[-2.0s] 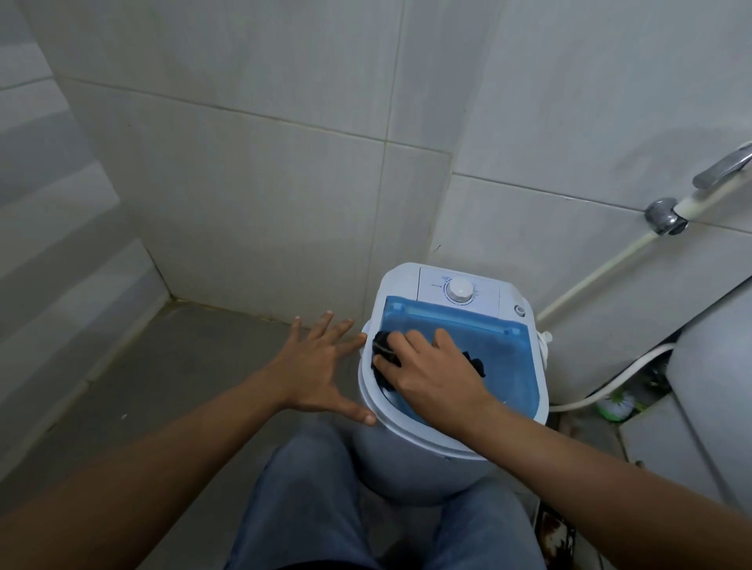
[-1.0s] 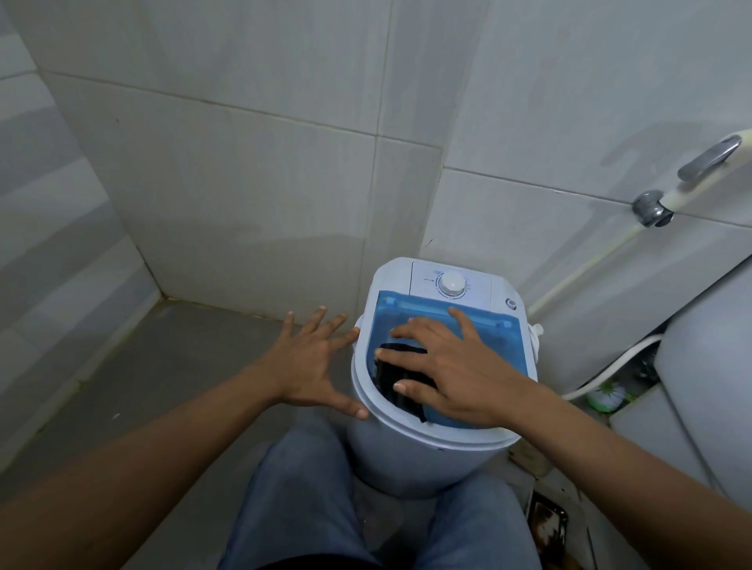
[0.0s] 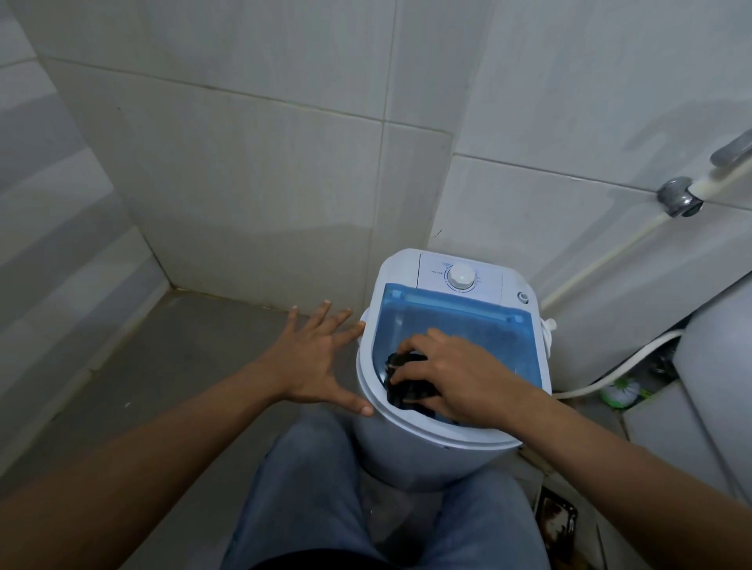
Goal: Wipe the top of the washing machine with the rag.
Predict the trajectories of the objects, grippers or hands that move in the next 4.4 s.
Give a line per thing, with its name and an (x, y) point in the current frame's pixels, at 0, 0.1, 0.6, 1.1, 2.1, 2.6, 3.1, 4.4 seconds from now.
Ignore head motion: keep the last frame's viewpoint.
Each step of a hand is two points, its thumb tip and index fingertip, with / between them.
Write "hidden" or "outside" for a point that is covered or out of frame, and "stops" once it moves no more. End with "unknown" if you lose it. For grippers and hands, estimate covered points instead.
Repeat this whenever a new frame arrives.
dark plaid rag: (408, 384) (402, 378) (389, 368) (421, 388) (470, 411) (428, 402) (535, 351) (488, 333)
right hand: (406, 396)/(388, 378) (398, 388)/(383, 372) (384, 368)/(376, 351) (422, 385)/(401, 353) (468, 413)/(457, 382) (426, 408)/(418, 389) (534, 356)/(529, 336) (483, 310)/(483, 284)

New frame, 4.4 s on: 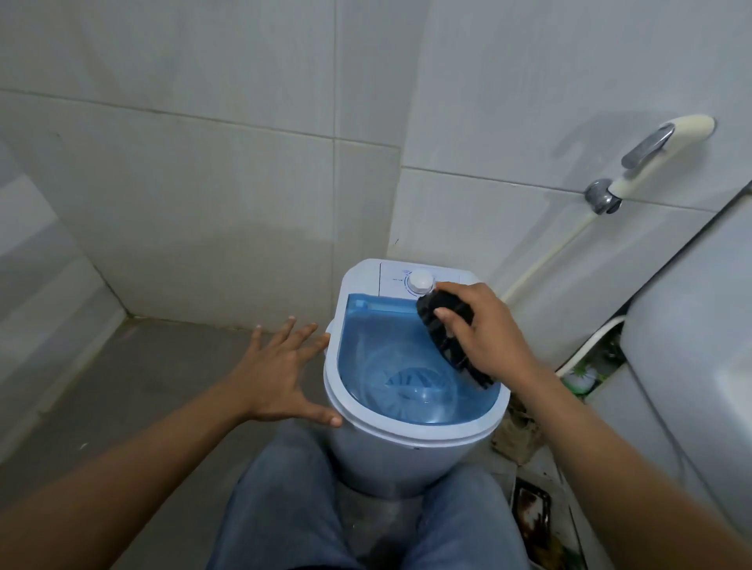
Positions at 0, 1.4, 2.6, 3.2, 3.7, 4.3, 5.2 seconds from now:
dark plaid rag: (447, 333) (367, 386) (374, 324) (416, 322) (484, 327) (481, 356) (440, 377)
right hand: (441, 312)/(439, 287) (354, 390)/(348, 382) (368, 288)/(381, 268) (421, 321)/(420, 297) (491, 331)/(494, 297) (494, 374)/(484, 335) (453, 398)/(446, 353)

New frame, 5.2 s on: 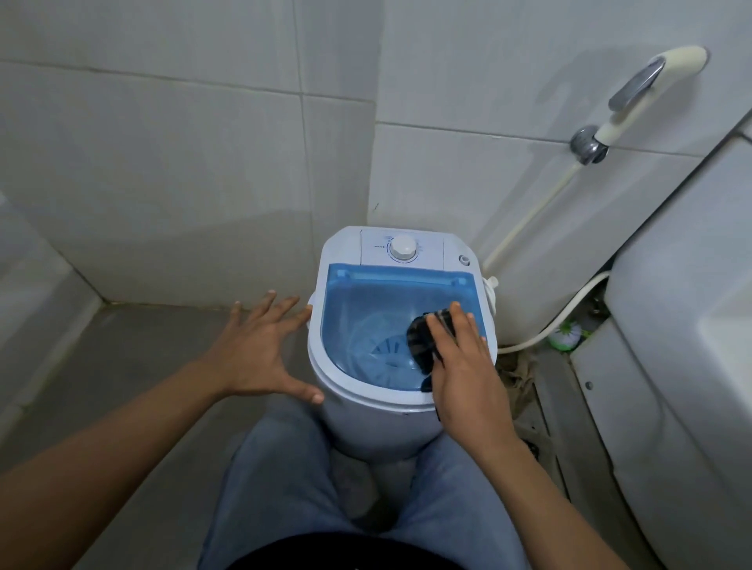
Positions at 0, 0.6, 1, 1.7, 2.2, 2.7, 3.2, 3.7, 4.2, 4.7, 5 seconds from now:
dark plaid rag: (427, 342) (440, 238) (323, 258) (414, 238) (465, 266) (317, 274) (340, 363) (473, 327) (412, 298) (400, 317) (420, 311)
left hand: (323, 397)/(311, 300) (322, 395)/(311, 298) (322, 394)/(310, 299) (321, 394)/(312, 297) (321, 394)/(310, 299) (321, 395)/(308, 301) (318, 403)/(308, 302) (318, 404)/(308, 301) (321, 400)/(311, 301) (380, 317)/(368, 280) (404, 293)/(386, 298)
right hand: (441, 362)/(431, 318) (454, 247)/(451, 211) (343, 264)/(319, 234) (427, 263)/(417, 225) (481, 271)/(468, 245) (330, 279)/(316, 268) (366, 381)/(336, 367) (498, 349)/(475, 316) (437, 302)/(406, 270) (399, 319)/(400, 292) (431, 282)/(424, 287)

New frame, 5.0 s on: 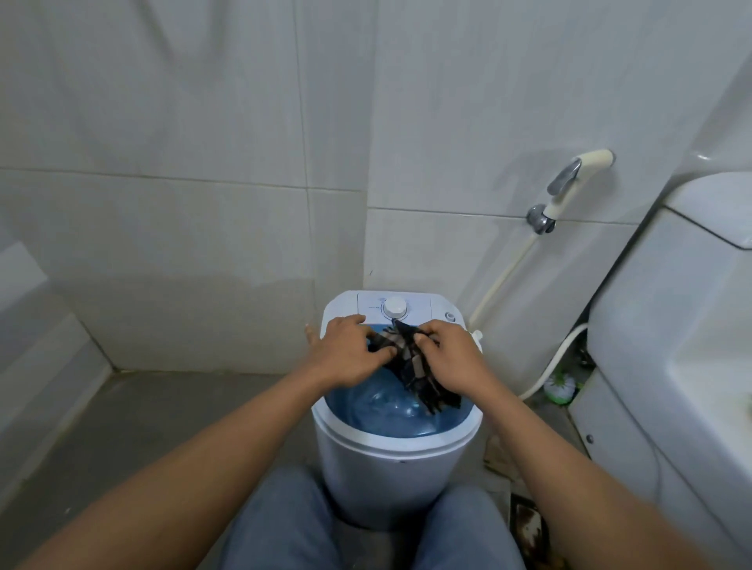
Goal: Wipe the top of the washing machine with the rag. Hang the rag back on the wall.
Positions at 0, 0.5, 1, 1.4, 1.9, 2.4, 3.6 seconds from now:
dark plaid rag: (411, 362) (403, 349) (390, 313) (378, 211) outside outside outside
left hand: (396, 346)/(381, 351) (403, 309)/(400, 316) (364, 248)/(369, 263) (322, 177)/(321, 159) outside outside outside
right hand: (419, 335)/(413, 341) (434, 316)/(414, 325) (421, 286)/(423, 281) (435, 175)/(433, 164) outside outside outside

